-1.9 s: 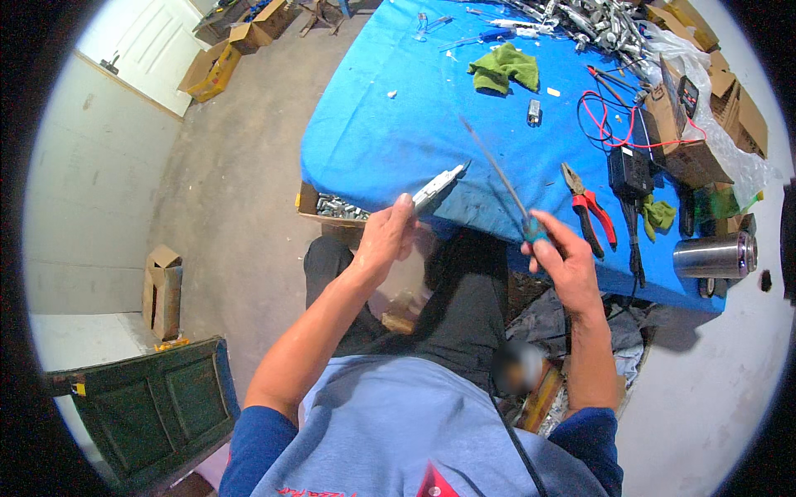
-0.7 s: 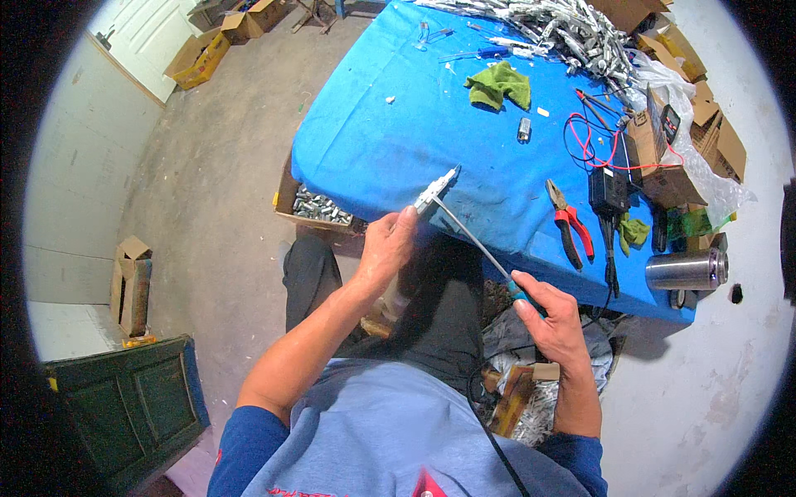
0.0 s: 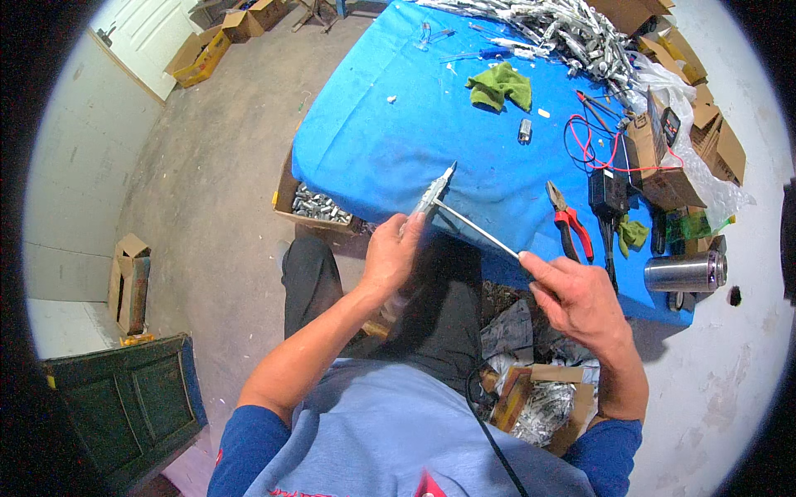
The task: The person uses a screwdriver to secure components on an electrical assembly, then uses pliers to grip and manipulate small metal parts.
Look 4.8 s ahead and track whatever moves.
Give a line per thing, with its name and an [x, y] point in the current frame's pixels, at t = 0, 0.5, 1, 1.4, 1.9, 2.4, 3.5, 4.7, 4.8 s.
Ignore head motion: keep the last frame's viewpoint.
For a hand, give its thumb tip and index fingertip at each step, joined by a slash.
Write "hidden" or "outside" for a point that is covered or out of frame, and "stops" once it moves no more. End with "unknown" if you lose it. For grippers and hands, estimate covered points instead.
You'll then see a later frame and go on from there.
teal-handled screwdriver: [504, 247] [497, 235] [491, 251] [494, 237] [481, 247] [481, 241] [475, 242] [472, 250] [475, 250]
white plastic electrical assembly: [432, 195] [425, 190] [426, 188] [423, 187] [418, 189] stops
left hand: [419, 215]/[411, 232] [412, 208]/[408, 237] [412, 203]/[409, 234] [411, 204]/[406, 234] [397, 197]/[397, 233] [381, 194]/[384, 229] [388, 194]/[393, 232] [400, 203]/[395, 232] [401, 201]/[395, 229]
right hand: [537, 290]/[526, 261] [534, 272]/[521, 244] [519, 283]/[508, 255] [523, 264]/[511, 238] [509, 269]/[496, 255] [508, 276]/[501, 246] [507, 254]/[489, 250] [502, 262]/[485, 262] [491, 276]/[494, 256]

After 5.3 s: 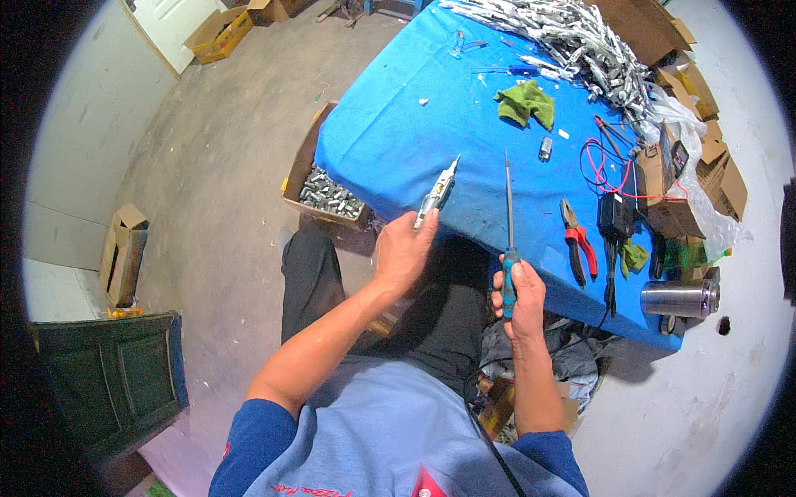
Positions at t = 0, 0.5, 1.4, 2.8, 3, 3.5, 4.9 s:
teal-handled screwdriver: [511, 242] [501, 265] [496, 247] [500, 221] [500, 225] [499, 221] [475, 214]
white plastic electrical assembly: [437, 195] [433, 192] [429, 187] [422, 190] [422, 190] [422, 191] [450, 239]
left hand: [435, 212]/[416, 234] [427, 209]/[418, 236] [415, 199]/[410, 237] [396, 188]/[398, 220] [395, 187]/[396, 220] [394, 185]/[396, 222] [429, 255]/[421, 286]
right hand: [518, 265]/[502, 260] [510, 300]/[511, 276] [522, 288]/[515, 257] [534, 245]/[521, 224] [527, 251]/[518, 226] [532, 244]/[517, 223] [451, 251]/[453, 235]

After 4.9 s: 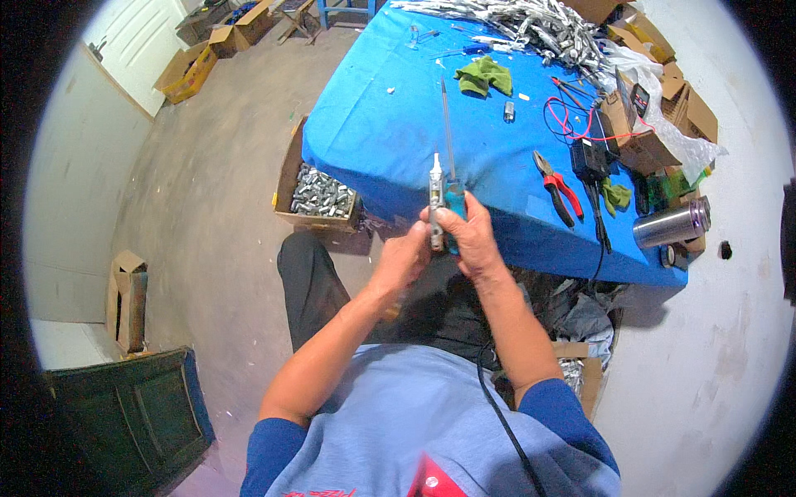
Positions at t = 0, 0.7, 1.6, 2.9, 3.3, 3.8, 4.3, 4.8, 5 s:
teal-handled screwdriver: [453, 174] [411, 247] [482, 246] [470, 250] [471, 254] [474, 248] [477, 245] [463, 248] [468, 250]
white plastic electrical assembly: [435, 203] [444, 268] [398, 220] [404, 207] [411, 205] [412, 199] stops
left hand: [419, 221]/[418, 254] [433, 271]/[423, 284] [406, 230]/[403, 254] [417, 221]/[407, 236] [421, 219]/[415, 235] [421, 211]/[417, 230] [420, 212]/[411, 222] stops
right hand: [438, 210]/[437, 198] [464, 271]/[460, 257] [509, 275]/[498, 248] [497, 268]/[484, 251] [497, 284]/[484, 256] [501, 271]/[488, 249] [498, 268]/[490, 242] [481, 272]/[473, 247] [490, 266]/[480, 250]

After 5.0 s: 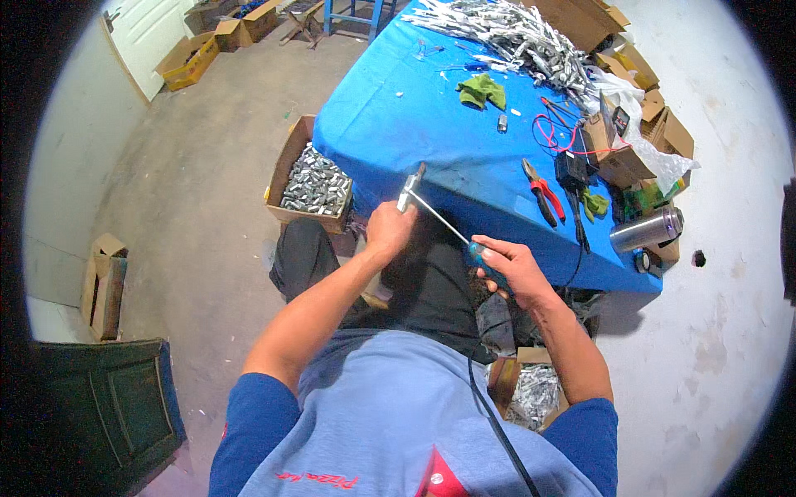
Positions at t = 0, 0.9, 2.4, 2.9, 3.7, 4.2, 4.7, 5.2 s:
teal-handled screwdriver: [464, 240] [470, 243] [450, 252] [460, 250] [461, 241] [458, 257] stops
right hand: [484, 254]/[474, 242] [497, 264]/[484, 245] [467, 274]/[460, 259] [480, 271]/[474, 257] [483, 261]/[472, 249] [459, 299]/[467, 273] [471, 281]/[465, 262] [476, 278]/[470, 261]

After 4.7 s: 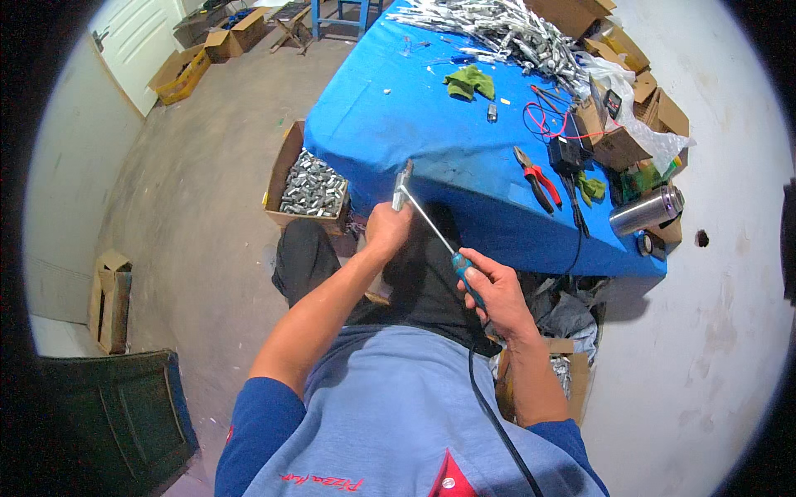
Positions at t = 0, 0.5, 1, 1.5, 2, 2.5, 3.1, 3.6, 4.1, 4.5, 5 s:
teal-handled screwdriver: [448, 246] [451, 244] [451, 236] [452, 235] [455, 230] [460, 232] [455, 231] [470, 231] [459, 237] stops
right hand: [468, 271]/[462, 253] [473, 268]/[466, 252] [473, 254]/[465, 240] [473, 252]/[465, 238] [479, 247]/[471, 234] [483, 246]/[474, 234] [477, 246]/[468, 235] [490, 253]/[483, 232] [485, 258]/[476, 241] stops

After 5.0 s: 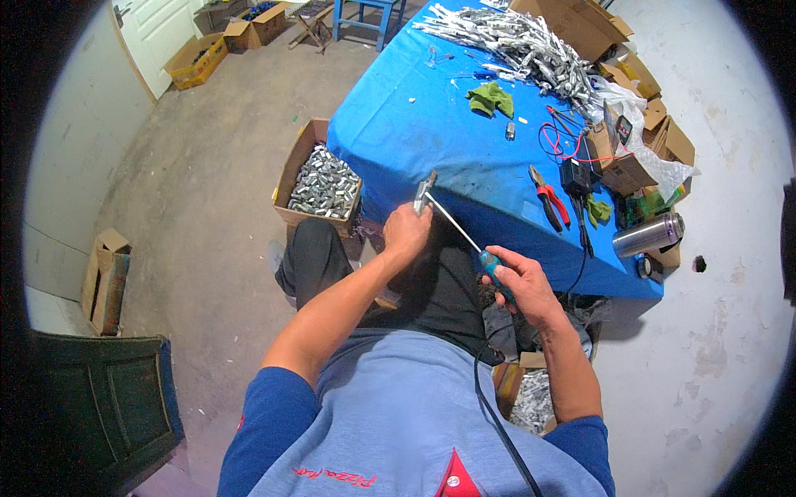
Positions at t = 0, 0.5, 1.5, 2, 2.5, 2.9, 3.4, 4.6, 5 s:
teal-handled screwdriver: [475, 247] [472, 245] [462, 253] [464, 247] [504, 251] [526, 141] [515, 151] stops
white plastic electrical assembly: [422, 196] [422, 194] [419, 193] [420, 194] [401, 195] [407, 210] [444, 239] [447, 283] [430, 271]
left hand: [430, 205]/[418, 216] [427, 206]/[415, 213] [424, 208]/[411, 214] [427, 207]/[415, 214] [412, 201]/[401, 219] [423, 221]/[409, 236] [453, 254]/[445, 267] [449, 256]/[456, 291] [412, 238]/[433, 267]
right hand: [497, 269]/[489, 251] [492, 267]/[483, 248] [477, 267]/[469, 256] [472, 263]/[470, 241] [520, 276]/[515, 257] [521, 163]/[532, 151] [440, 213]/[438, 224] [457, 241]/[449, 250] [463, 236]/[450, 244]

